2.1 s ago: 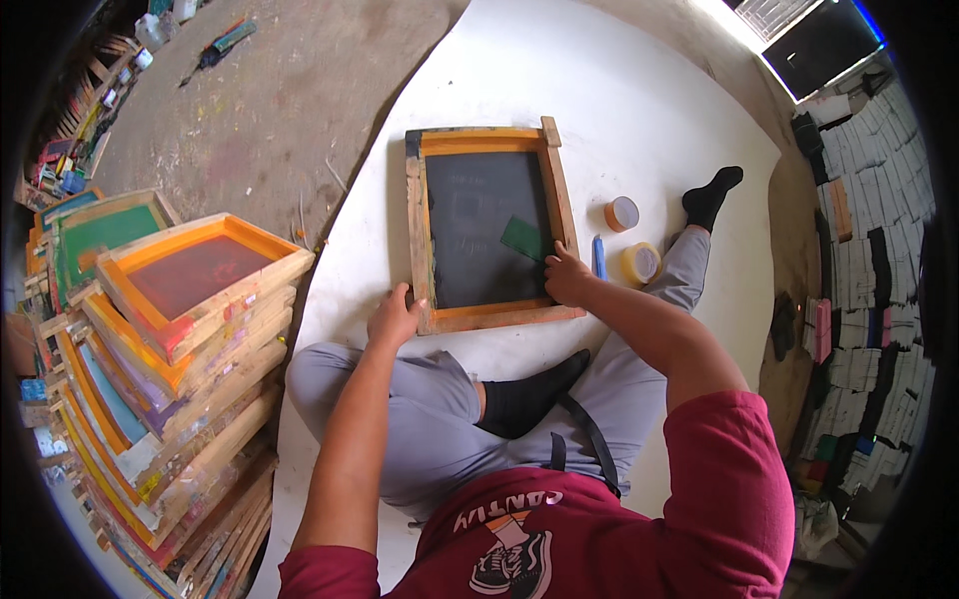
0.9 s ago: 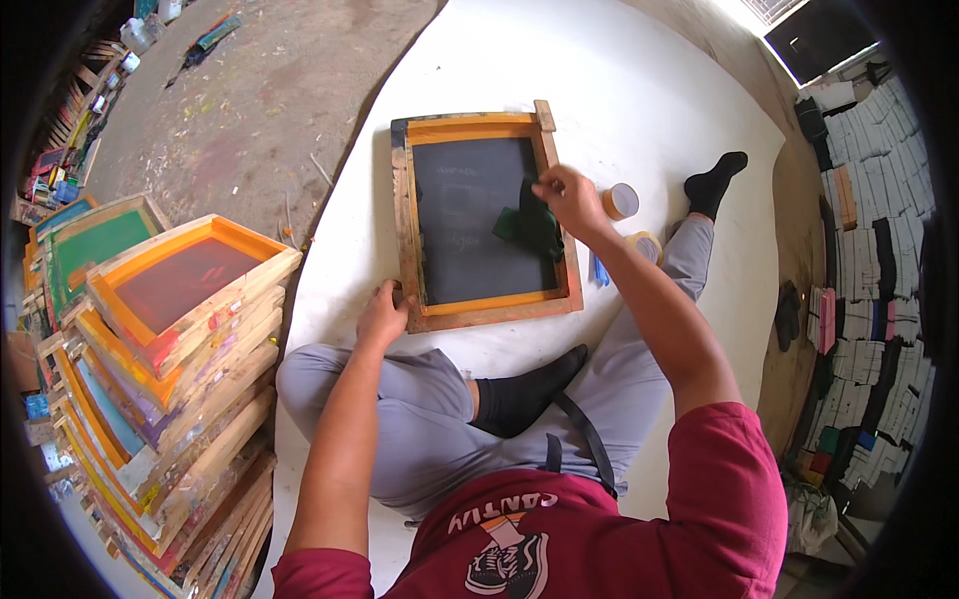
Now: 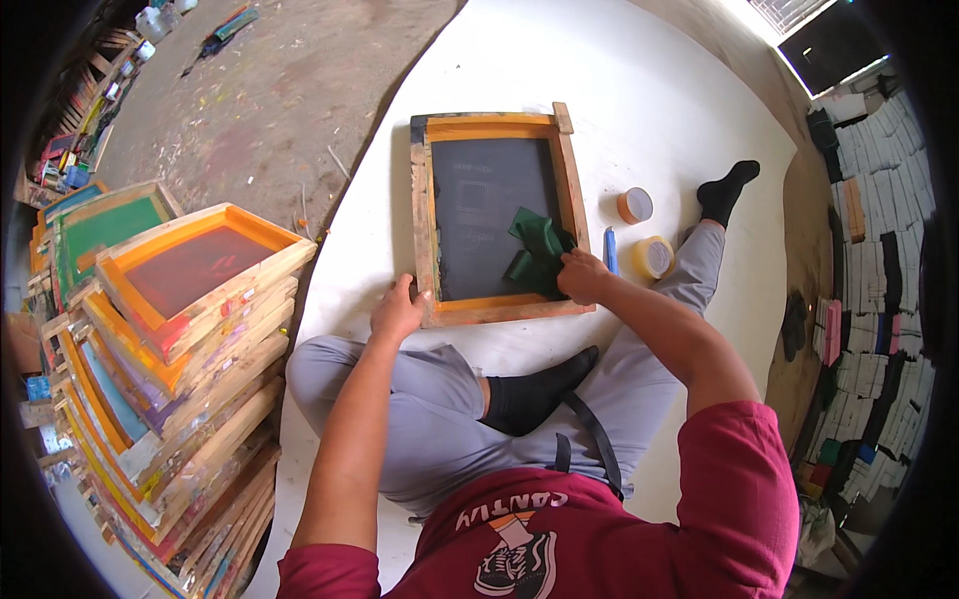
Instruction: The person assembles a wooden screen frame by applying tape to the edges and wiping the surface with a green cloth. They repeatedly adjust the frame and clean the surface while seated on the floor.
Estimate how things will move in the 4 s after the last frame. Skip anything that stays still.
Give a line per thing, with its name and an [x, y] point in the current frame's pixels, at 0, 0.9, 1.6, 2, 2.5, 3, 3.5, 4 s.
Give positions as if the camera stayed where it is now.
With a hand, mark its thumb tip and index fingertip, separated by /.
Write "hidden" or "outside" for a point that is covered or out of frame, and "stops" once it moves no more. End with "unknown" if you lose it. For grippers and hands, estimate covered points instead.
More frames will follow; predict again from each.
green cloth: [539, 252] [509, 255] [517, 266] [540, 259] [535, 259] [520, 260] [537, 261] [535, 262]
right hand: [578, 293]/[574, 290] [474, 310]/[469, 307] [436, 325]/[448, 316] [538, 316]/[566, 300] [528, 313]/[546, 293] [503, 318]/[527, 306] [551, 315]/[574, 296] [514, 319]/[539, 315]

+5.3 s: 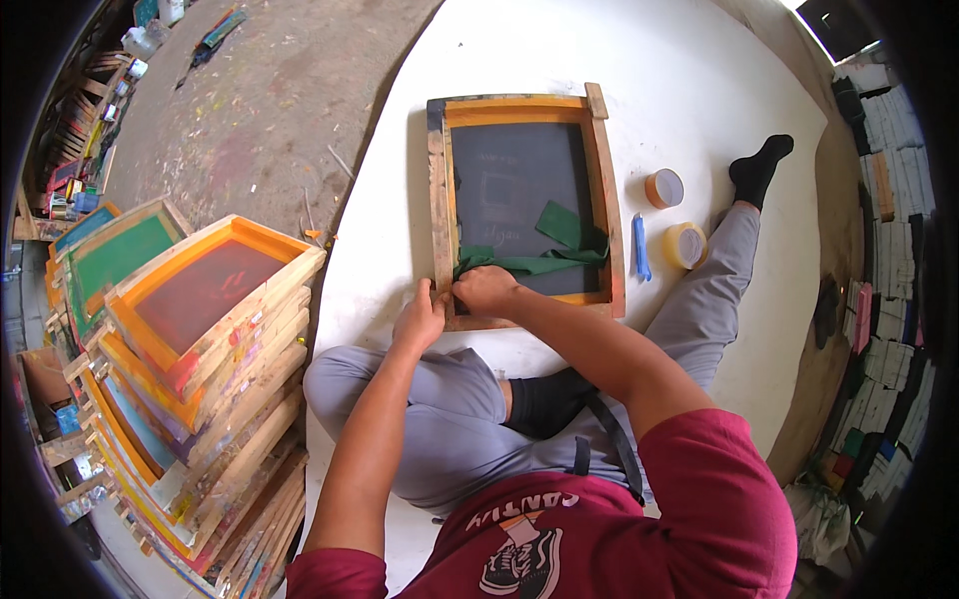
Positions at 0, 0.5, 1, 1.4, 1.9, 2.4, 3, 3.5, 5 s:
green cloth: [538, 256] [547, 264] [552, 268] [564, 275] [548, 264] [547, 256] [558, 222] [551, 240] [555, 269]
right hand: [464, 312]/[470, 299] [466, 302]/[470, 297] [463, 305]/[467, 296] [468, 285]/[472, 281] [466, 308]/[460, 308] [468, 292]/[465, 291] [490, 277]/[486, 275] [558, 306]/[561, 308] [563, 337]/[563, 321]

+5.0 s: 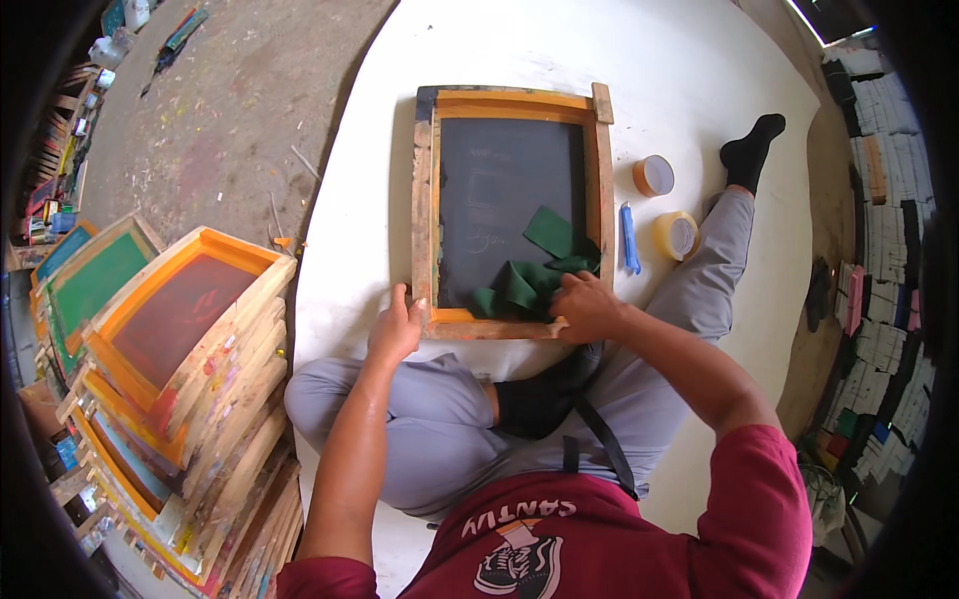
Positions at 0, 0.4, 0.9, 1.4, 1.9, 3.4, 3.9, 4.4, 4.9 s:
green cloth: [539, 274] [564, 252] [571, 262] [581, 225] [601, 237] stops
orange tape roll: [653, 175] [653, 175] [653, 175] [653, 175] [653, 175] [530, 219] [527, 221] [524, 223] [533, 241]
left hand: [421, 300]/[406, 291] [418, 296]/[403, 289] [418, 297]/[404, 289] [420, 293]/[403, 285] [428, 286]/[404, 266] [512, 210]/[509, 177] [513, 213]/[504, 181] [507, 207]/[501, 182] [500, 207]/[505, 205]
right hand: [551, 331]/[549, 313] [555, 299]/[543, 289] [586, 319]/[581, 310] [552, 204]/[547, 181] [584, 259]/[604, 248] [584, 251]/[578, 213] [574, 258]/[569, 214] [574, 262]/[567, 229] [567, 252]/[575, 242]

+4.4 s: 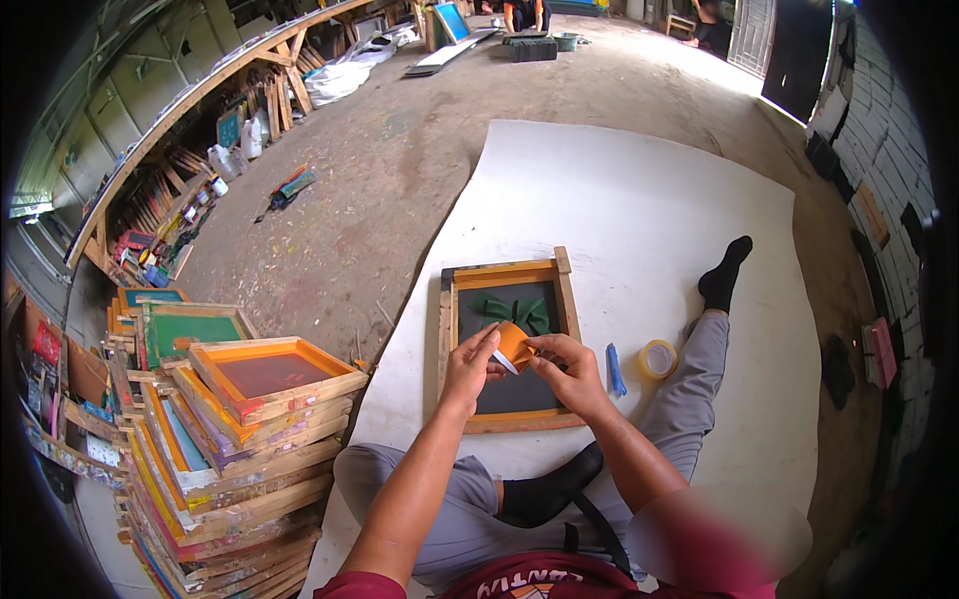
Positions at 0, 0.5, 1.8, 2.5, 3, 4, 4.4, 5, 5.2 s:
orange tape roll: [511, 347] [519, 360] [528, 362] [593, 378] [602, 414] [595, 411] stops
strip of orange tape: hidden hidden [497, 354] [500, 376] [520, 421] stops
left hand: [496, 333]/[499, 325] [494, 335]/[505, 343] [504, 346]/[501, 352] [435, 368]/[433, 377] [454, 415]/[450, 422] [463, 423]/[453, 425] stops
right hand: [535, 361]/[530, 343] [529, 355]/[535, 350] [520, 382]/[531, 345] [576, 400]/[580, 364] [595, 429]/[599, 404] [594, 425]/[591, 415] [592, 423]/[591, 413] [571, 438]/[584, 417] [583, 407]/[596, 402]

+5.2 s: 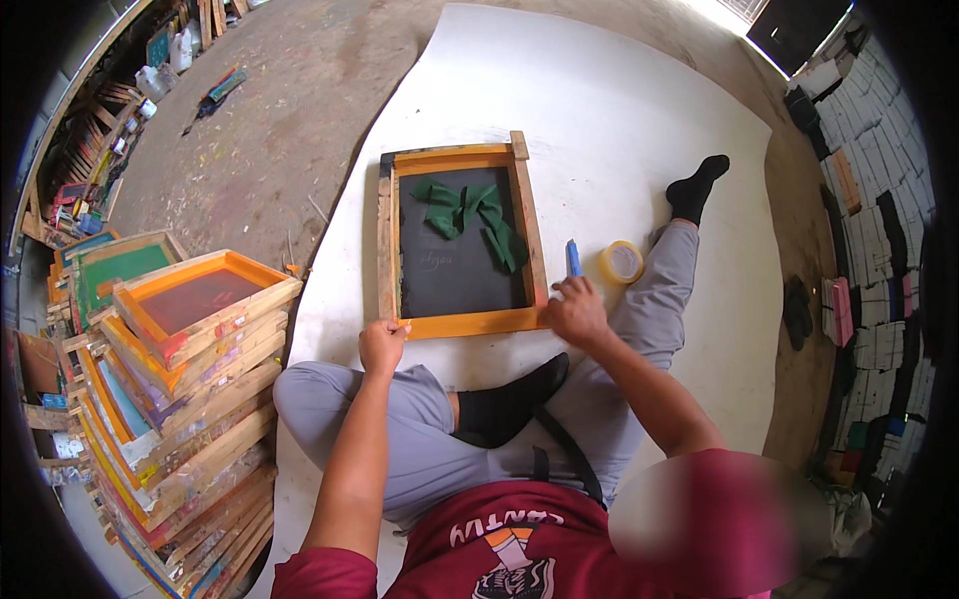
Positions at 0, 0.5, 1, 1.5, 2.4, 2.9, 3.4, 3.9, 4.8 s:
orange tape roll: [557, 314] [557, 314] [557, 314] [557, 314] [557, 314] [570, 313] [598, 290] [600, 224] [591, 222]
blue utility knife: [572, 261] [579, 250] hidden hidden hidden [570, 299] [610, 276] [572, 235] [577, 246]
strip of orange tape: [470, 323] [478, 321] [472, 324] [472, 322] [473, 322] [469, 321] [443, 302] [421, 248] [428, 274]
left hand: [408, 327]/[398, 331] [410, 327]/[401, 330] [409, 326]/[399, 330] [409, 326]/[399, 331] [408, 326]/[397, 329] [406, 325]/[397, 330] [378, 296]/[372, 301] [405, 240]/[391, 236] [366, 257]/[357, 256]
right hand: [541, 309]/[555, 304] [579, 262]/[589, 258] [548, 341]/[550, 313] [546, 339]/[549, 312] [549, 353]/[548, 327] [568, 310]/[576, 287] [595, 284]/[603, 288] [573, 244]/[588, 228] [486, 291]/[489, 290]

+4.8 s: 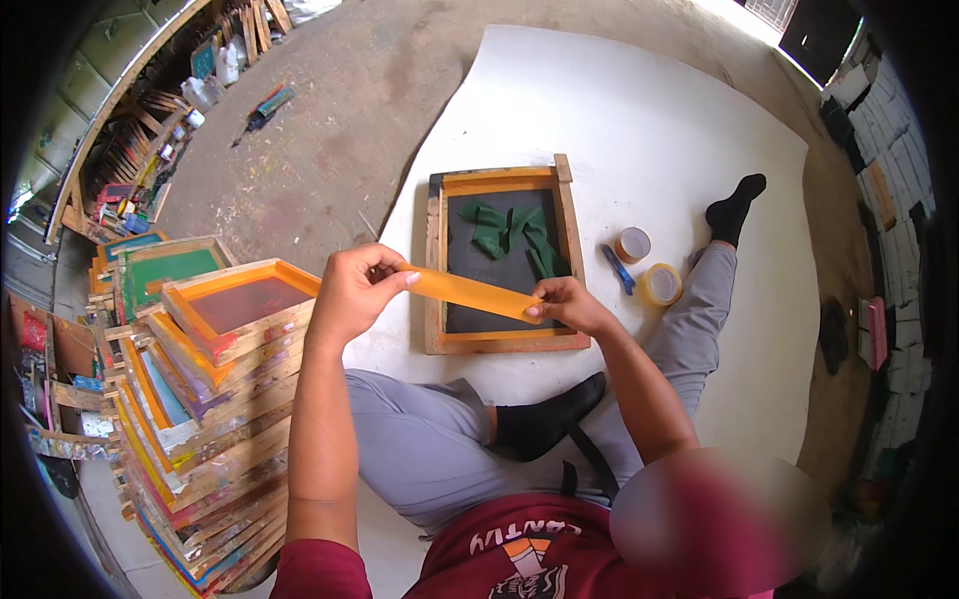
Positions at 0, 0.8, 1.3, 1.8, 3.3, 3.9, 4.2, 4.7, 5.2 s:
strip of orange tape: [474, 294] [509, 314] [508, 320] [503, 325] [509, 342] [509, 342] [511, 342] [509, 340] [506, 334]
left hand: [415, 275]/[407, 274] [440, 313]/[434, 320] [440, 320]/[437, 323] [440, 326]/[430, 317] [442, 337]/[443, 339] [438, 337]/[442, 335] [440, 338]/[443, 338] [452, 370]/[455, 345] [448, 351]/[452, 336]
right hand: [528, 311]/[532, 310] [579, 310]/[582, 312] [580, 315]/[583, 313] [580, 324]/[578, 318] [579, 331]/[580, 335] [579, 332]/[580, 331] [580, 336]/[581, 338] [570, 358]/[561, 337] [567, 343]/[564, 327]

